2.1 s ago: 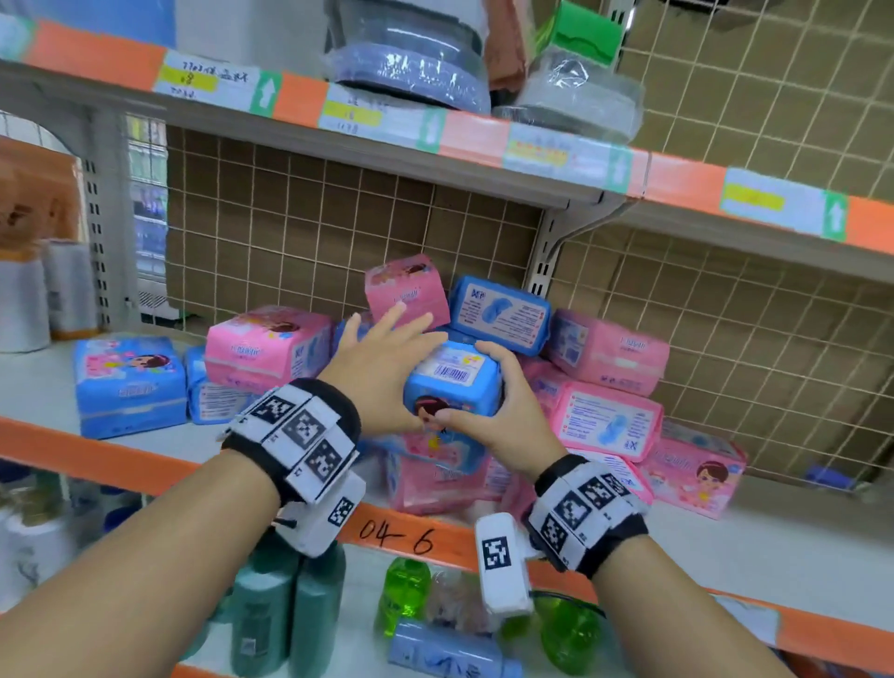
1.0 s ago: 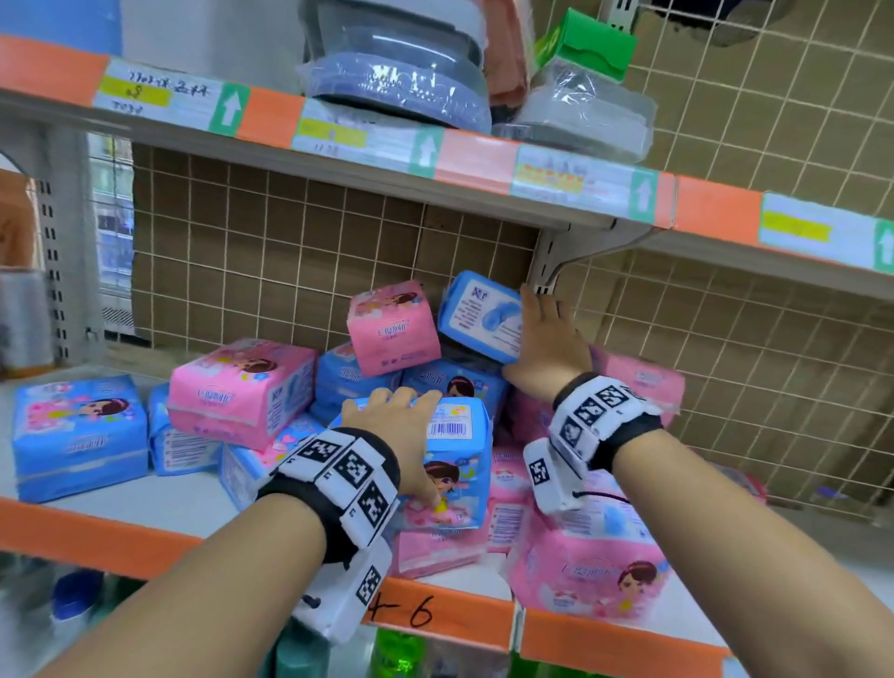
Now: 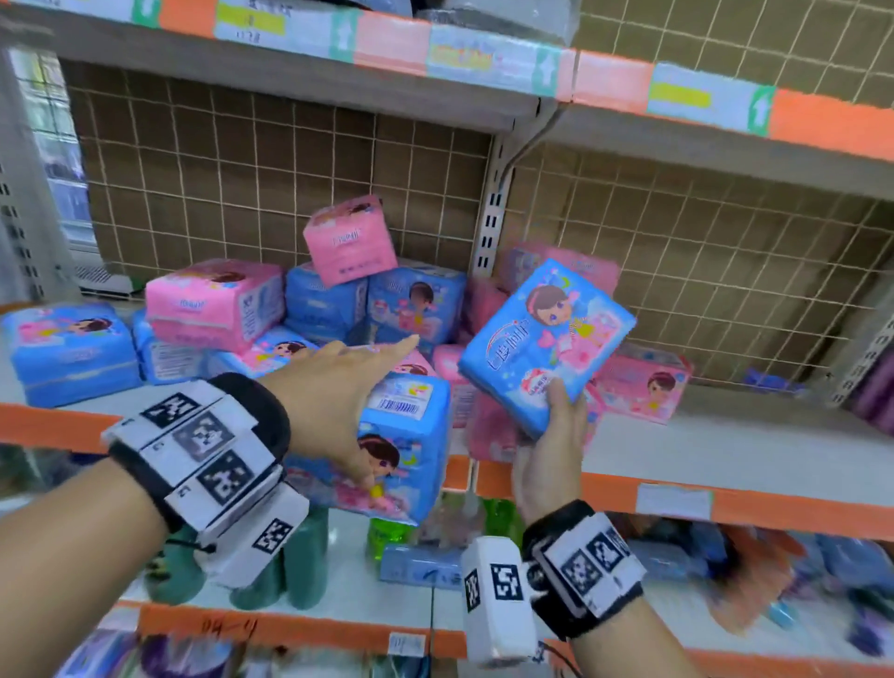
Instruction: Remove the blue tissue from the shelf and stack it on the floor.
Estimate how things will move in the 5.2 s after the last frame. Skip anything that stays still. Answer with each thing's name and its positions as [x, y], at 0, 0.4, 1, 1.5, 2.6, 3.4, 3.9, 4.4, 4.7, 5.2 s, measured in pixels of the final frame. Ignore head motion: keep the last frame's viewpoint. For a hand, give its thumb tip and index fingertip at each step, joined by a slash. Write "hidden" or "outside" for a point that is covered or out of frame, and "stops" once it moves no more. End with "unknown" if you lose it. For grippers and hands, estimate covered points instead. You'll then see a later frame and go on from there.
blue tissue pack: [380, 445] [462, 446] [508, 453] [577, 512] outside outside outside outside outside outside
blue tissue pack: [548, 344] [576, 377] [580, 379] [593, 393] [388, 629] outside outside outside outside outside
left hand: [377, 487]/[415, 327] [459, 480]/[503, 350] [483, 489]/[521, 363] [520, 551]/[536, 408] outside/[293, 650] outside outside outside outside outside
right hand: [547, 384]/[557, 368] [553, 400]/[624, 392] [596, 377]/[594, 335] [604, 393]/[651, 326] [397, 652]/[417, 564] outside outside outside outside outside

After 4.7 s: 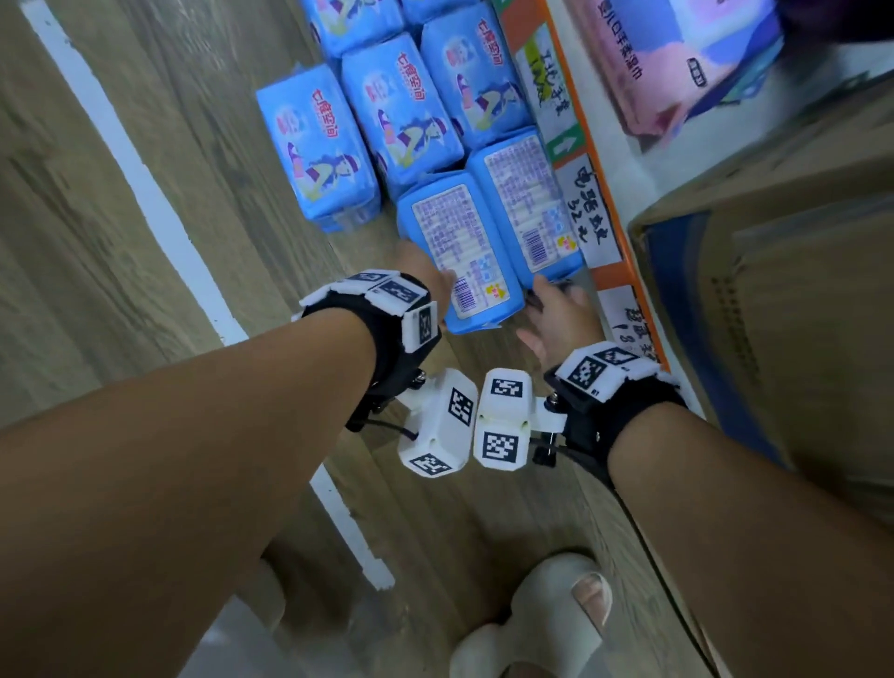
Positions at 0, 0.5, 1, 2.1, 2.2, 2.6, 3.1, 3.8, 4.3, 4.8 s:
blue tissue pack: [460, 252] [457, 255] [437, 266] hidden hidden hidden hidden hidden hidden hidden
blue tissue pack: [527, 206] [527, 211] [552, 234] hidden hidden hidden hidden hidden hidden hidden
left hand: [452, 270]/[426, 266] [445, 272]/[429, 262] [207, 607]/[208, 579] unknown
right hand: [528, 279]/[539, 278] [511, 298]/[507, 300] [481, 612]/[461, 591] unknown

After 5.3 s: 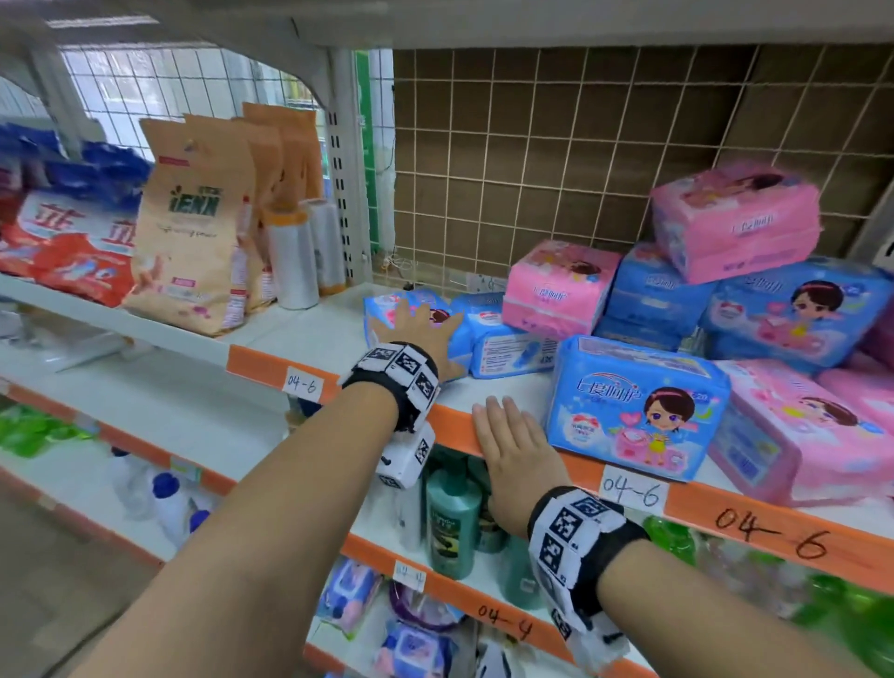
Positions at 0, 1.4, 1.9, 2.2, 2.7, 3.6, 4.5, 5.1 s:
blue tissue pack: [637, 408] [637, 408] [637, 408] [637, 408] [632, 406] [655, 407] outside outside
blue tissue pack: [412, 328] [465, 401] [519, 440] [508, 422] [495, 390] [564, 503] outside outside
left hand: [466, 366]/[457, 313] [457, 358]/[427, 357] [551, 487]/[520, 330] [475, 485]/[491, 349] [462, 403]/[493, 314] [552, 559]/[503, 428] outside outside
right hand: [489, 468]/[480, 397] [448, 457]/[500, 357] [543, 408]/[536, 402] [575, 380]/[511, 410] [650, 377]/[657, 358] [702, 472]/[716, 375] outside outside

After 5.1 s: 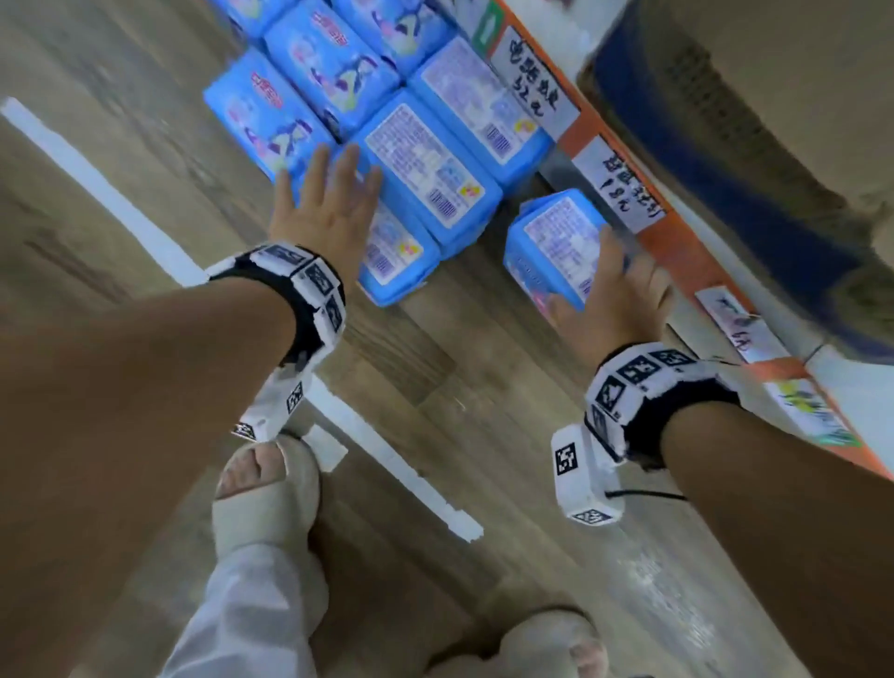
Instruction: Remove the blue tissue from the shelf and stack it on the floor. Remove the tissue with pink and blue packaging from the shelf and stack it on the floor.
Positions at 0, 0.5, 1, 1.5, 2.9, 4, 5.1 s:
blue tissue pack: [562, 252] [564, 232] [574, 231] [574, 231] hidden hidden hidden
blue tissue pack: [374, 238] [356, 217] [356, 241] [356, 241] hidden hidden hidden
left hand: [352, 230]/[368, 161] [394, 281]/[345, 208] [372, 332]/[352, 290] unknown
right hand: [553, 295]/[608, 230] [564, 280]/[576, 213] [559, 413]/[562, 363] unknown

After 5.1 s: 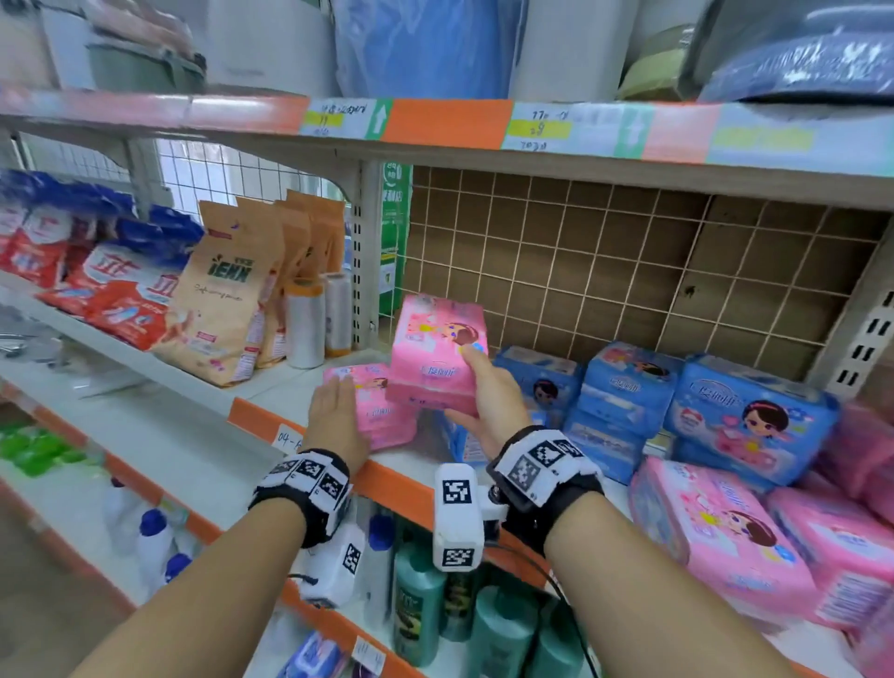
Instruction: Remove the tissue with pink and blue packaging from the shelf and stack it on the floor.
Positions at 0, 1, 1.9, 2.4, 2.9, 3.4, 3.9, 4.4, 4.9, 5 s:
pink tissue pack: [372, 404] [373, 421] [574, 459] outside outside outside stops
pink tissue pack: [437, 352] [389, 362] [720, 460] outside outside outside stops
blue tissue pack: [468, 436] [468, 436] [468, 436] [468, 436] [468, 436] [468, 436] [608, 488] [581, 479] [544, 473] [550, 473]
left hand: [361, 426]/[345, 369] [363, 364]/[383, 382] [716, 601]/[655, 461] unknown
right hand: [458, 353]/[457, 364] [420, 348]/[386, 375] outside/[739, 483] unknown

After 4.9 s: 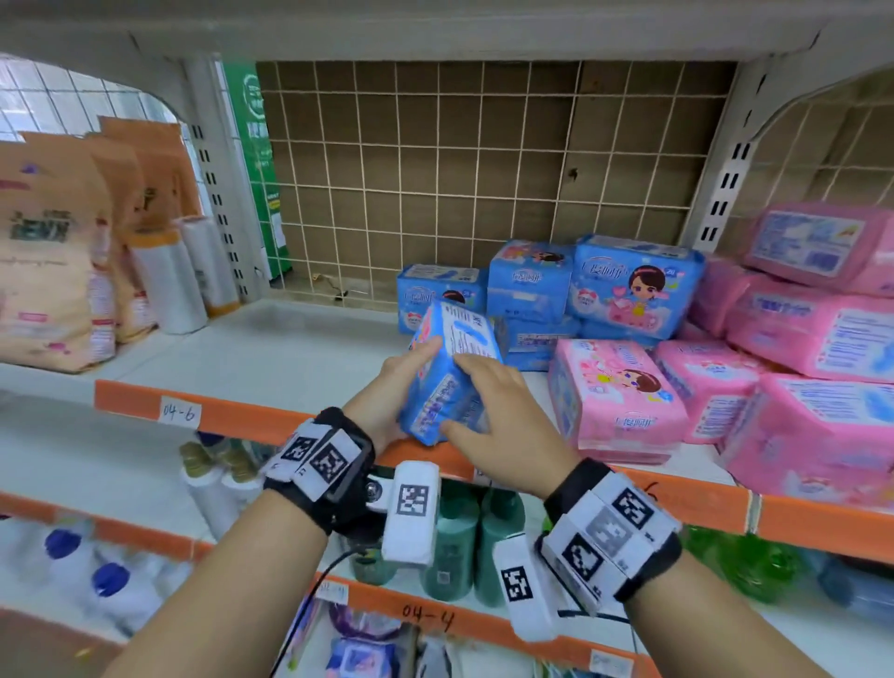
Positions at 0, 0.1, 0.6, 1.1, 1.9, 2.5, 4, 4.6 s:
blue tissue pack: [448, 372] [454, 369] [474, 351] [468, 397] [464, 384] [447, 366] [427, 357] [427, 357]
blue tissue pack: [529, 281] [529, 281] [529, 281] [529, 281] [529, 281] [515, 272] [505, 420] [500, 427]
left hand: [445, 349]/[470, 361] [463, 347]/[461, 362] [469, 419]/[454, 333] [405, 486]/[450, 409] [450, 396]/[445, 326] [424, 374]/[424, 316] [514, 440]/[524, 338] [476, 311]/[473, 274]
right hand: [440, 415]/[449, 349] [452, 417]/[450, 358] [536, 348]/[546, 339] [479, 417]/[508, 385] [472, 407]/[492, 347] [473, 261]/[541, 248] [512, 438]/[517, 335] [477, 448]/[494, 346]

